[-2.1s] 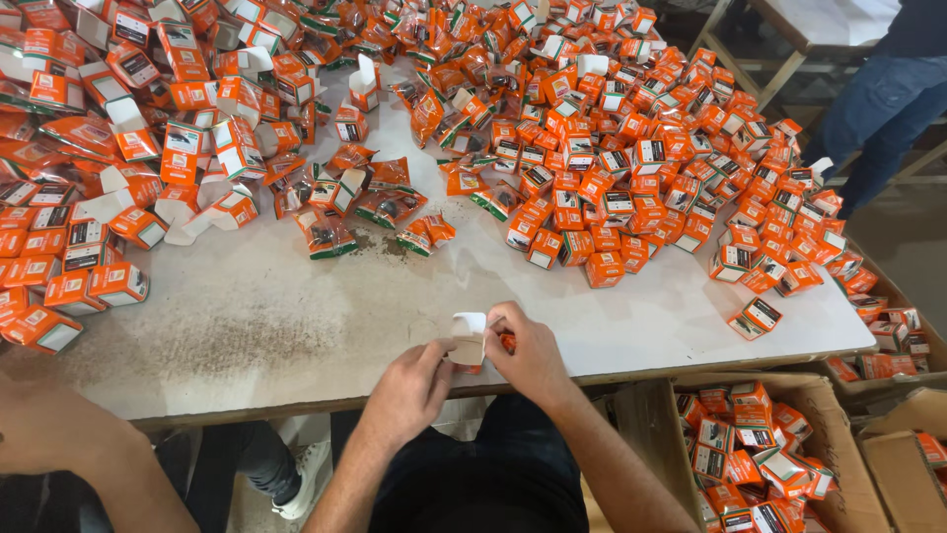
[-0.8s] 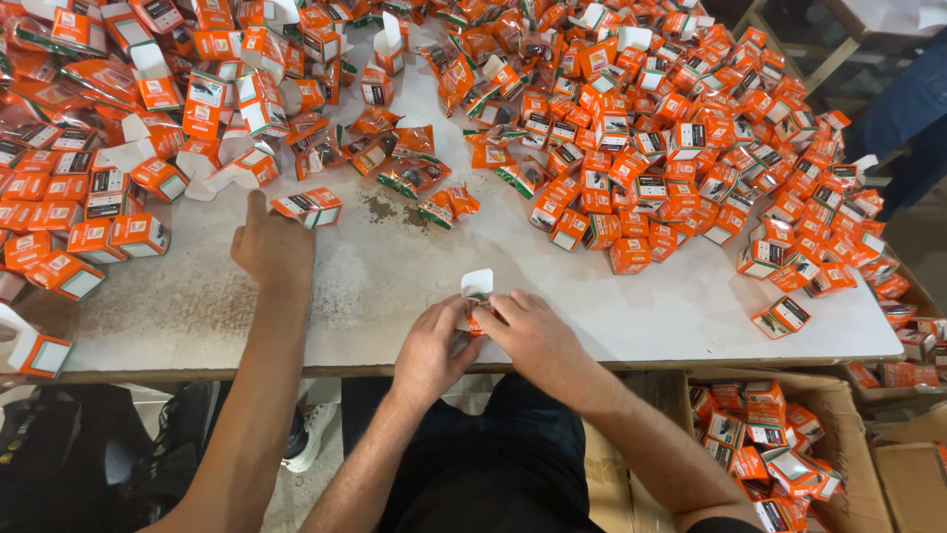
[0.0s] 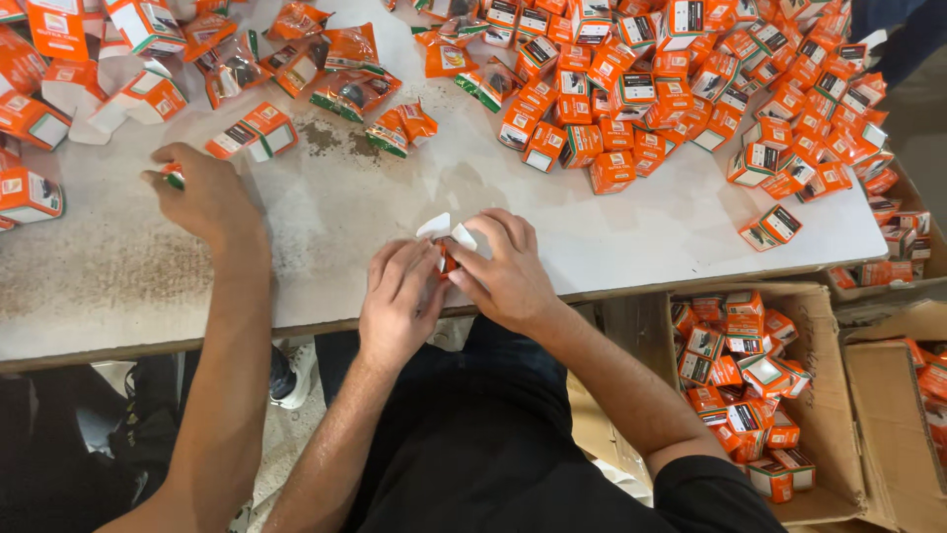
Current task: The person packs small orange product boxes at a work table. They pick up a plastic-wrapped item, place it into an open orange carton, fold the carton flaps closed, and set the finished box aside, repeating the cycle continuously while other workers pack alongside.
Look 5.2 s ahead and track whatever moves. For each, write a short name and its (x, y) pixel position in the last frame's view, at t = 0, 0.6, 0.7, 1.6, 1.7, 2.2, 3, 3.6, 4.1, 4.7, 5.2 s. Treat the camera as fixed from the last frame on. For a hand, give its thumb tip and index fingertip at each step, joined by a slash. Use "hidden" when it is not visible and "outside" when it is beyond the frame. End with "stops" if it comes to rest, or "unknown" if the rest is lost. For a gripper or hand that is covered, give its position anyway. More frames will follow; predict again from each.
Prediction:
small orange carton: (447, 255) (460, 251) (465, 255) (473, 267) (503, 229) hidden hidden hidden hidden hidden hidden
small orange carton: (257, 133) (257, 133) (257, 133) (257, 133) (257, 133) (219, 221) (354, 312) (455, 288) (461, 291) (449, 279) (456, 283)
orange plastic-wrapped item: hidden hidden hidden hidden hidden (426, 49) (406, 172) (508, 264) (496, 277) (488, 263) (482, 249)
left hand: (446, 282)/(438, 247) (455, 281)/(456, 258) (461, 284)/(458, 264) (457, 312)/(453, 281) (437, 305)/(426, 274) (306, 270)/(253, 223) (396, 333)/(361, 296) (445, 314)/(432, 278) (428, 308)/(437, 287) (450, 295)/(435, 246) (458, 301)/(448, 263)
right hand: (457, 277)/(450, 244) (475, 262)/(468, 244) (479, 258)/(482, 229) (484, 291)/(472, 263) (508, 250)/(510, 219) (394, 60)/outside (393, 181)/(414, 150) (505, 258)/(493, 248) (471, 268)/(469, 248) (485, 289)/(493, 243) (453, 291)/(453, 259)

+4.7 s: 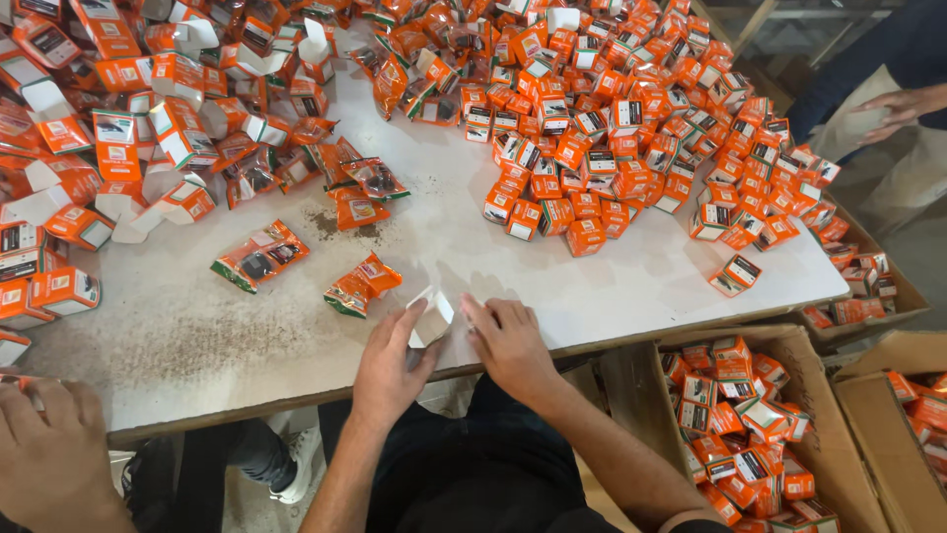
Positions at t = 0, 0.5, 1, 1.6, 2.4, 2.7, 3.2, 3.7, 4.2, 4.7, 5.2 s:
small orange carton: (428, 320) (436, 327) (445, 326) (444, 318) (441, 333) (452, 340) (447, 342) (466, 339) hidden hidden hidden
orange plastic-wrapped item: (471, 315) (463, 302) (446, 327) (440, 313) hidden hidden hidden hidden hidden hidden hidden
small orange carton: hidden hidden (468, 259) (468, 259) (468, 259) (468, 259) (468, 259) (468, 259) (468, 259) (466, 271) (422, 335)
orange plastic-wrapped item: (363, 284) (363, 284) (363, 284) (363, 284) (363, 284) (363, 284) (363, 284) (363, 284) (422, 317) (438, 336) (455, 354)
left hand: (438, 346)/(423, 301) (445, 352)/(435, 316) (448, 354)/(435, 315) (435, 348)/(433, 317) (442, 358)/(437, 338) (444, 366)/(433, 344) (442, 360)/(425, 334) (425, 362)/(419, 336) (415, 352)/(414, 320) (471, 273)/(495, 253) (431, 353)/(416, 317)
right hand: (469, 340)/(473, 298) (439, 340)/(438, 311) (447, 341)/(441, 323) (444, 309)/(443, 291) (458, 338)/(449, 322) (456, 344)/(455, 311) (455, 347)/(447, 328) (468, 344)/(459, 333) (452, 334)/(440, 297) (432, 348)/(418, 325) (433, 350)/(433, 329)

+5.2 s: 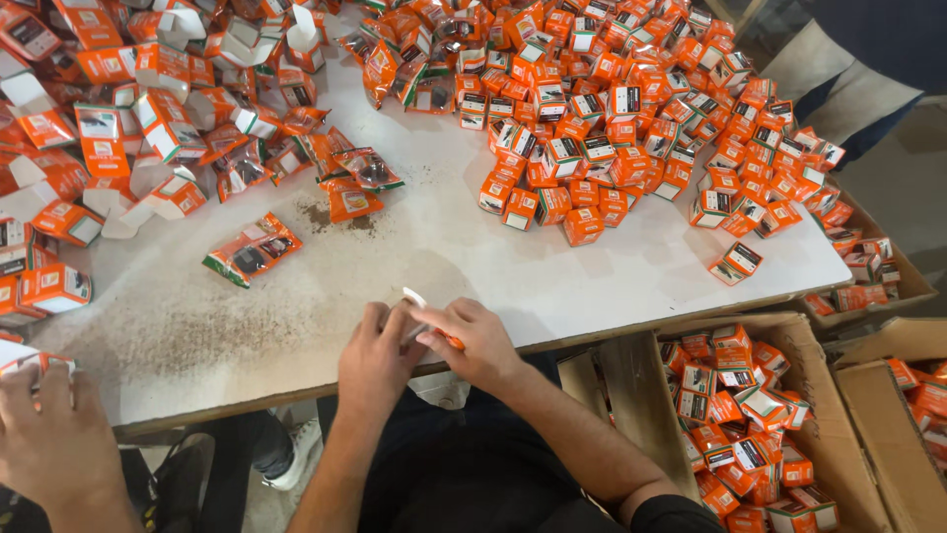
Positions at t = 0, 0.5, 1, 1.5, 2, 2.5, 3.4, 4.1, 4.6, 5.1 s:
orange plastic-wrapped item: (451, 341) (470, 318) (463, 318) (483, 314) (424, 316) (425, 317) (422, 316) hidden hidden hidden
left hand: (426, 339)/(410, 304) (420, 342)/(415, 319) (410, 328)/(394, 324) (435, 342)/(414, 301) (438, 347)/(415, 303) (438, 347)/(416, 309) (428, 340)/(422, 321) (429, 349)/(400, 320) (425, 342)/(417, 342) (445, 106)/(447, 77)
right hand: (427, 336)/(427, 315) (454, 316)/(448, 296) (447, 312)/(447, 298) (480, 337)/(488, 290) (442, 335)/(422, 304) (446, 333)/(433, 314) (438, 347)/(432, 306) (434, 344)/(427, 317) (433, 353)/(425, 333) (538, 224)/(536, 198)

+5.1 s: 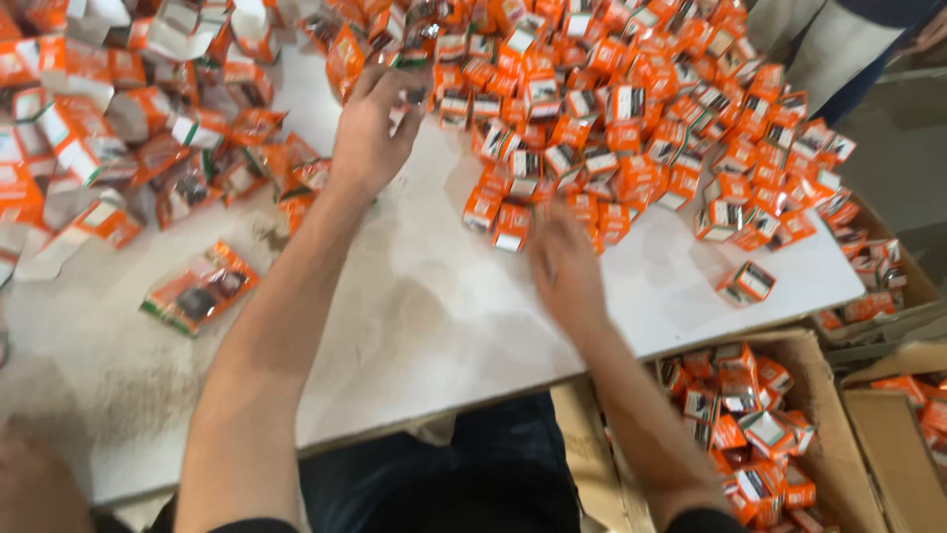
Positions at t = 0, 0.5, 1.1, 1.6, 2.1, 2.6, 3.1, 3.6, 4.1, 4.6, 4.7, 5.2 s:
small orange carton: hidden hidden (255, 296) (355, 376) (426, 373) (420, 354) (425, 367) (428, 351) (430, 338) (433, 353) (431, 364) (430, 375)
orange plastic-wrapped item: (315, 224) (315, 224) (304, 220) (481, 342) (471, 362) (464, 330) (434, 375) (427, 352) (431, 345) hidden hidden hidden
left hand: (420, 114)/(420, 80) (456, 34)/(456, 19) (284, 273)/(263, 294) (371, 402)/(344, 372) (417, 395)/(411, 380) (427, 383)/(396, 364) (433, 391)/(411, 360) (430, 390)/(411, 362) (429, 382)/(427, 353) (434, 394)/(425, 374) (431, 394)/(424, 375) (436, 394)/(413, 374)
right hand: (531, 249)/(528, 221) (509, 328)/(510, 312) (309, 262)/(290, 206) (464, 345)/(474, 334) (447, 362)/(454, 345) (453, 354)/(468, 313) (459, 388)/(430, 370) (433, 369)/(431, 348) (447, 359)/(446, 321) (445, 351)/(443, 314) (447, 363)/(433, 332) (439, 386)/(429, 363)

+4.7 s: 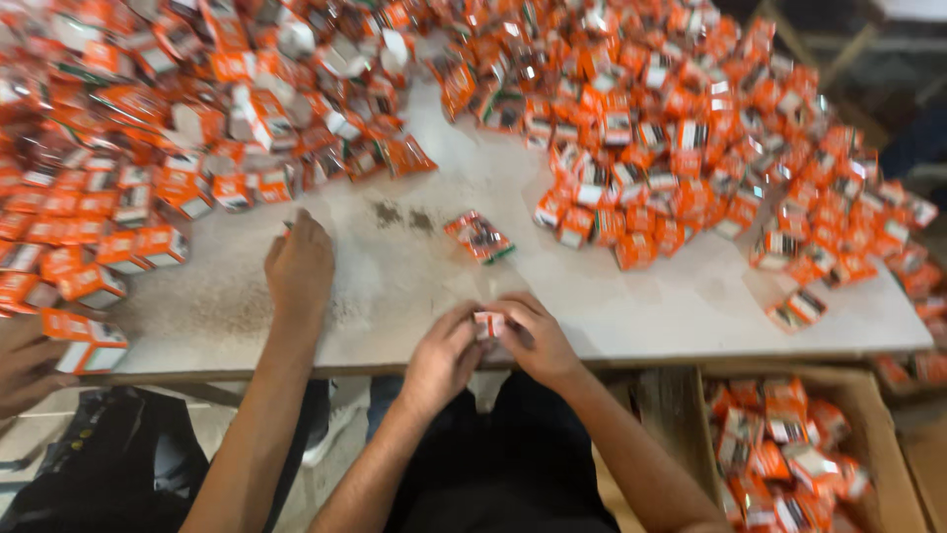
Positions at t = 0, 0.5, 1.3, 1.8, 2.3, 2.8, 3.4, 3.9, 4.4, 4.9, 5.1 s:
orange plastic-wrapped item: (479, 237) (479, 237) (479, 237) (467, 236) (506, 321) (518, 313) (507, 335) (514, 333) (518, 361) stops
small orange carton: (274, 185) (274, 185) (274, 185) (283, 170) (316, 234) (359, 250) (458, 320) (461, 326) (474, 330) (483, 322) (480, 323)
left hand: (484, 347)/(482, 327) (488, 350)/(473, 324) (480, 361)/(480, 343) (302, 150)/(281, 134) (324, 238)/(322, 216) (376, 268)/(354, 211) (446, 336)/(455, 293) (459, 350)/(468, 311) (477, 355)/(478, 331) (481, 370)/(476, 324) (480, 367)/(464, 316)
right hand: (500, 331)/(494, 300) (492, 341)/(488, 317) (501, 356)/(491, 333) (467, 245)/(462, 214) (490, 310)/(496, 300) (497, 299)/(494, 283) (485, 321)/(476, 302) (488, 325)/(491, 306) (515, 328)/(479, 306) (494, 355)/(475, 320) (487, 357)/(487, 306)

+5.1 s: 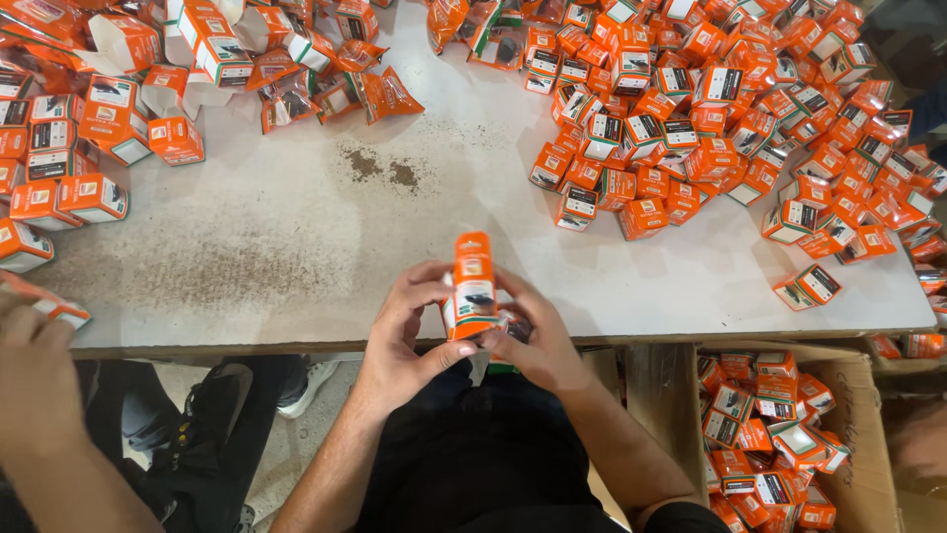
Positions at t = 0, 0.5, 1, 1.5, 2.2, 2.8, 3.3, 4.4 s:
orange plastic-wrapped item: (507, 336) (511, 342) (515, 349) (519, 357) (518, 359) (512, 338) (505, 352) (515, 309)
small orange carton: (472, 296) (450, 306) (455, 331) (463, 349) (461, 350) (454, 322) (455, 317) (457, 290)
left hand: (473, 353)/(456, 296) (453, 349)/(447, 296) (457, 344)/(461, 318) (461, 360)/(466, 339) (460, 366)/(466, 341) (462, 348)/(444, 302) (468, 347)/(436, 301) (460, 320)/(450, 266)
right hand: (480, 339)/(481, 280) (471, 352)/(476, 314) (475, 363)/(472, 336) (482, 384)/(481, 374) (483, 386)/(481, 374) (485, 370)/(501, 299) (488, 323)/(472, 298) (519, 327)/(530, 279)

